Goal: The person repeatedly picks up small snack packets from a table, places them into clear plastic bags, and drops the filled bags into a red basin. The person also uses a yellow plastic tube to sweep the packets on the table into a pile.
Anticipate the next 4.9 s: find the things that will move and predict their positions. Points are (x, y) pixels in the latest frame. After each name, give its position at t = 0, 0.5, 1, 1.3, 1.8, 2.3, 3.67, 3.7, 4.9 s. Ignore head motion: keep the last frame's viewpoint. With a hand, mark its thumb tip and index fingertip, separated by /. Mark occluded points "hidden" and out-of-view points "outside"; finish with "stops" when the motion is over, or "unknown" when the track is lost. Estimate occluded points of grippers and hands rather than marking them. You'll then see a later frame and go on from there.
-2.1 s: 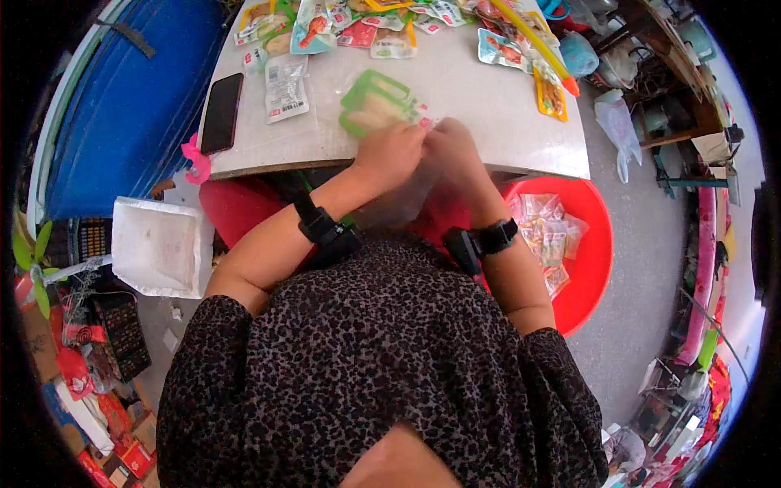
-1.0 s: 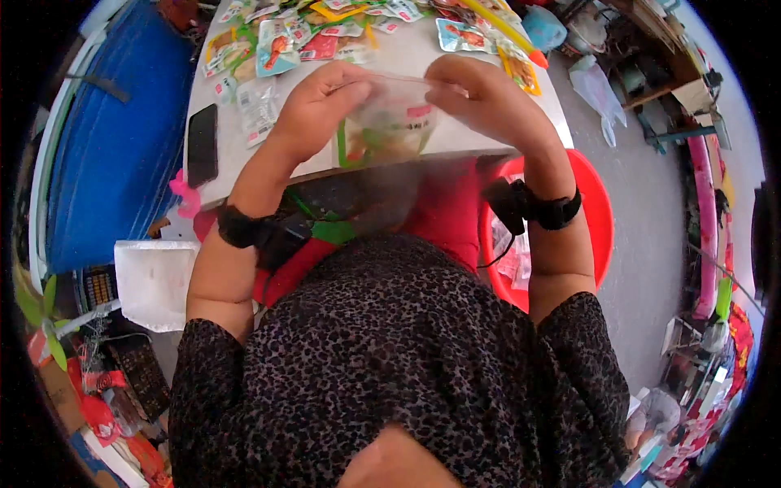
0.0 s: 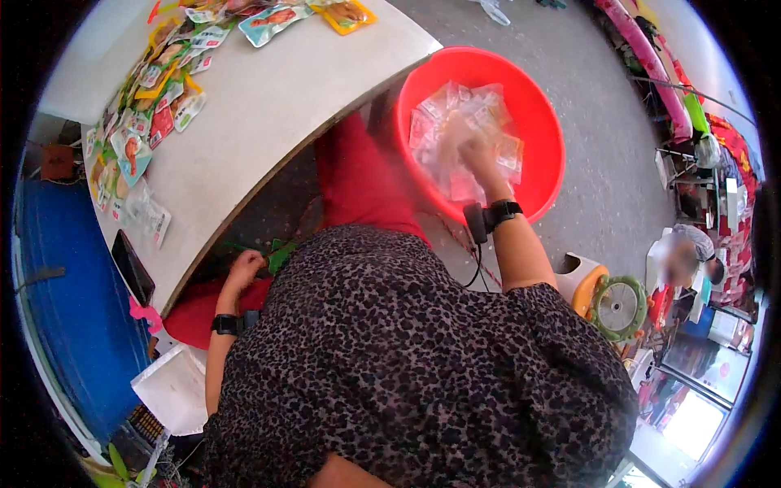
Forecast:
clear plastic bag: hidden hidden hidden hidden hidden hidden (165, 223) (164, 220) (168, 194)
left hand: (261, 259)/(260, 256) (257, 263)/(259, 262) (245, 265)/(246, 263) (198, 299)/(200, 296) (190, 372)/(185, 378) (204, 372)/(208, 372) (209, 212)/(206, 216) (210, 207)/(208, 212) (209, 189)/(200, 179)
right hand: (460, 147)/(461, 152) (524, 144)/(525, 144) (439, 177)/(439, 174) (402, 133)/(404, 133) (373, 119)/(369, 121) (379, 121)/(376, 123) (226, 207)/(222, 201) (223, 206)/(220, 201) (261, 41)/(266, 30)

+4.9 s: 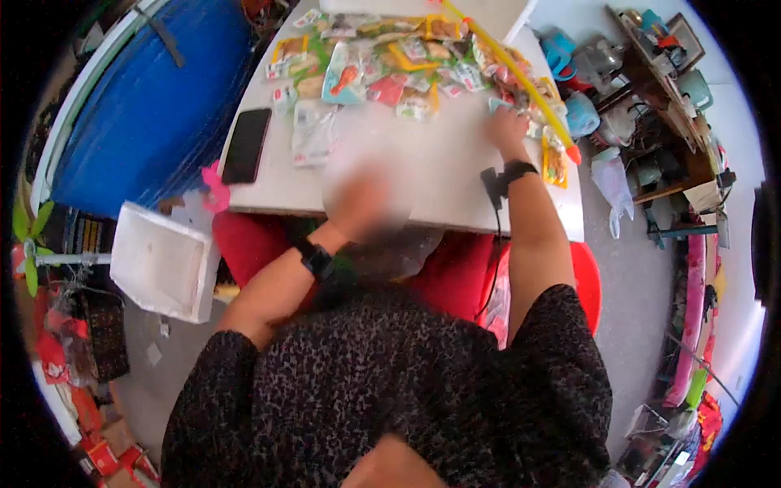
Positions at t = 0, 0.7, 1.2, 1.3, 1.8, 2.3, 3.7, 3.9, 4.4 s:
clear plastic bag: (356, 144) (360, 141) (361, 147) (365, 146) (369, 151) (390, 165) (414, 155) (409, 155) (406, 158)
yellow snack packet: (417, 104) (417, 104) (454, 126) (470, 147) (459, 191) (450, 203) (424, 153) stops
yellow snack packet: (554, 162) (554, 162) (554, 162) (554, 162) (554, 162) (554, 162) (543, 147) (495, 172) (480, 192)
left hand: (388, 181)/(390, 167) (396, 192)/(399, 174) (391, 184)/(398, 164) (394, 182)/(401, 165) (414, 172)/(415, 163) (431, 189)/(429, 183) (435, 196)/(436, 191) stops
right hand: (495, 119)/(502, 115) (439, 103)/(451, 96) (473, 144)/(473, 140) (487, 162)/(488, 158) (486, 198)/(486, 197) (469, 198)/(468, 191) (537, 164)/(546, 159) (505, 198)/(508, 183) (447, 222)/(459, 196)

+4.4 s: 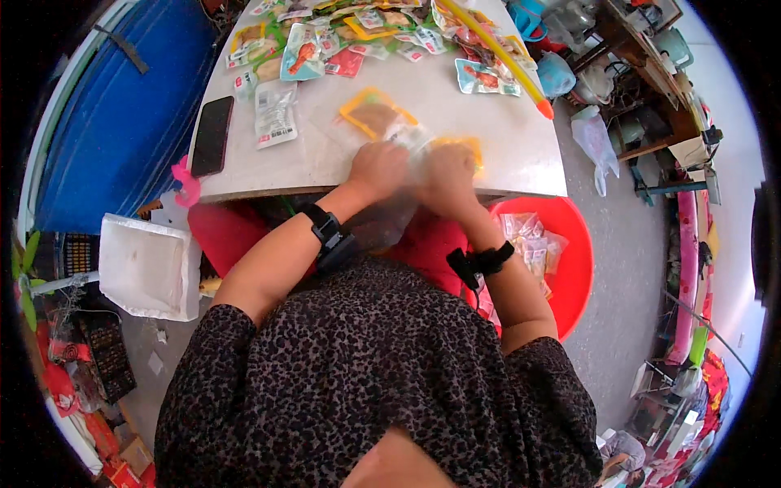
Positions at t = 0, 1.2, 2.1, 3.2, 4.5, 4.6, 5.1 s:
clear plastic bag: (369, 126) (378, 133) (376, 136) (410, 156) (540, 246) (539, 241) hidden
yellow snack packet: (449, 151) (446, 152) (391, 145) hidden hidden hidden hidden
left hand: (402, 162)/(399, 160) (418, 159)/(413, 157) (412, 170)/(408, 167) (381, 160)/(388, 153) (307, 228)/(306, 225) (300, 227)/(300, 224) (215, 213)/(218, 209)
right hand: (419, 186)/(428, 158) (446, 171)/(446, 161) (425, 186)/(426, 183) (432, 171)/(440, 164) (533, 258)/(533, 258) (526, 252)/(526, 252) (493, 228)/(492, 226)

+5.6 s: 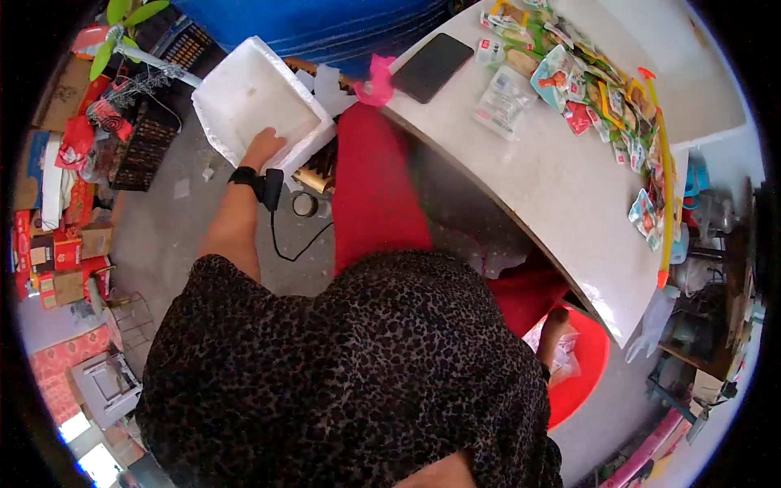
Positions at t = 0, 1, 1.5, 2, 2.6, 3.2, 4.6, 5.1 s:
clear plastic bag: hidden (408, 68) (533, 143) (529, 188) (542, 149) (556, 102) (543, 148) (551, 167)
light blue snack packet: (646, 220) (646, 220) (646, 220) (646, 220) (646, 220) (646, 220) (613, 248) (587, 251)
left hand: (280, 136)/(274, 132) (440, 67)/(438, 75) (536, 154)/(529, 153) (540, 182)/(531, 179) (545, 186)/(540, 187) (576, 195)/(574, 188) (552, 194)/(548, 187) (570, 209)/(563, 203)
right hand: (554, 311)/(554, 311) (553, 201)/(548, 196) (539, 170)/(534, 170) (549, 183)/(542, 184) (558, 187)/(551, 186) (566, 184)/(559, 186) (625, 280)/(627, 268) (597, 274)/(598, 263)

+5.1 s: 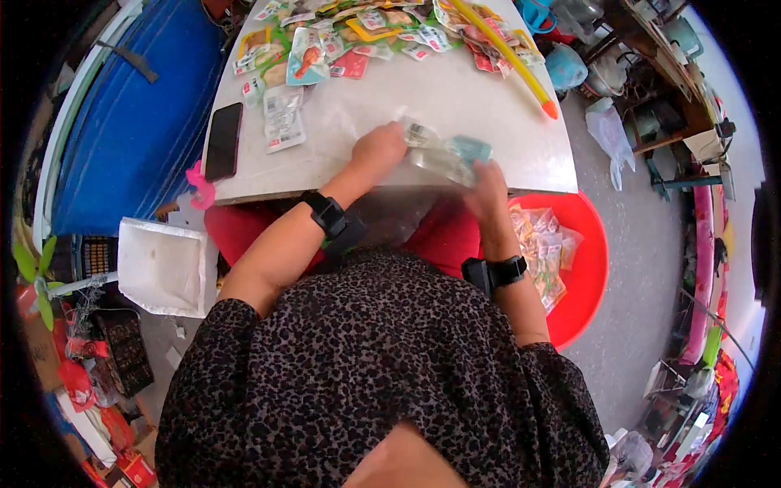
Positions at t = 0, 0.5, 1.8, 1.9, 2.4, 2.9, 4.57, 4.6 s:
clear plastic bag: (356, 124) (375, 128) (363, 120) (362, 119) (362, 113) (370, 112) (364, 128) (364, 129)
light blue snack packet: (447, 154) (412, 138) (381, 121) (380, 121) (373, 113) (379, 119) (370, 125) (370, 126)
light blue snack packet: (307, 56) (307, 56) (303, 59) (304, 62) (406, 137) (453, 126) (391, 139) (391, 140)
left hand: (401, 137)/(394, 138) (408, 147)/(403, 147) (293, 51)/(286, 41) (295, 53)/(290, 44) (416, 142)/(411, 119) (379, 155)/(376, 143) (393, 164)/(387, 166) (392, 166)/(386, 168)
right hand: (476, 161)/(470, 152) (441, 164)/(438, 162) (434, 146)/(432, 144) (434, 146)/(431, 142) (410, 145)/(414, 127) (474, 148)/(469, 130) (418, 162)/(420, 153) (419, 163)/(421, 156)

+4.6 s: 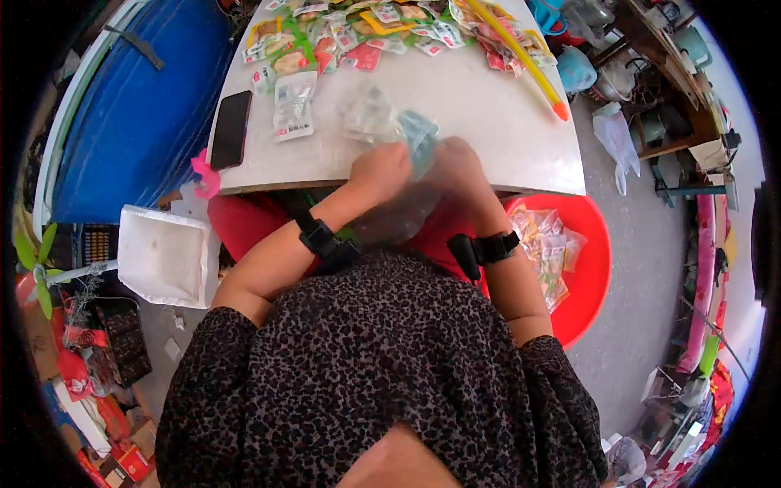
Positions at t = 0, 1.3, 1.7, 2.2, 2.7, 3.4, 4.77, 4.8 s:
clear plastic bag: (376, 122) (394, 126) (431, 100) (434, 115) (412, 142) (542, 229) hidden hidden
light blue snack packet: (383, 118) (409, 124) (437, 96) (439, 112) (420, 144) (542, 233) hidden hidden
light blue snack packet: (403, 134) (396, 135) (427, 102) (432, 120) (410, 147) (537, 234) hidden hidden
left hand: (403, 160)/(397, 162) (388, 180)/(385, 176) (390, 83)/(383, 81) (391, 106)/(400, 96) (381, 126)/(389, 119) (367, 194)/(372, 191) (250, 209)/(253, 204) (235, 207)/(238, 202)
right hand: (429, 158)/(432, 151) (453, 132)/(447, 126) (492, 86)/(493, 86) (507, 84)/(501, 77) (489, 127)/(492, 114) (563, 246)/(564, 242) (514, 205)/(515, 201) (506, 195)/(508, 190)

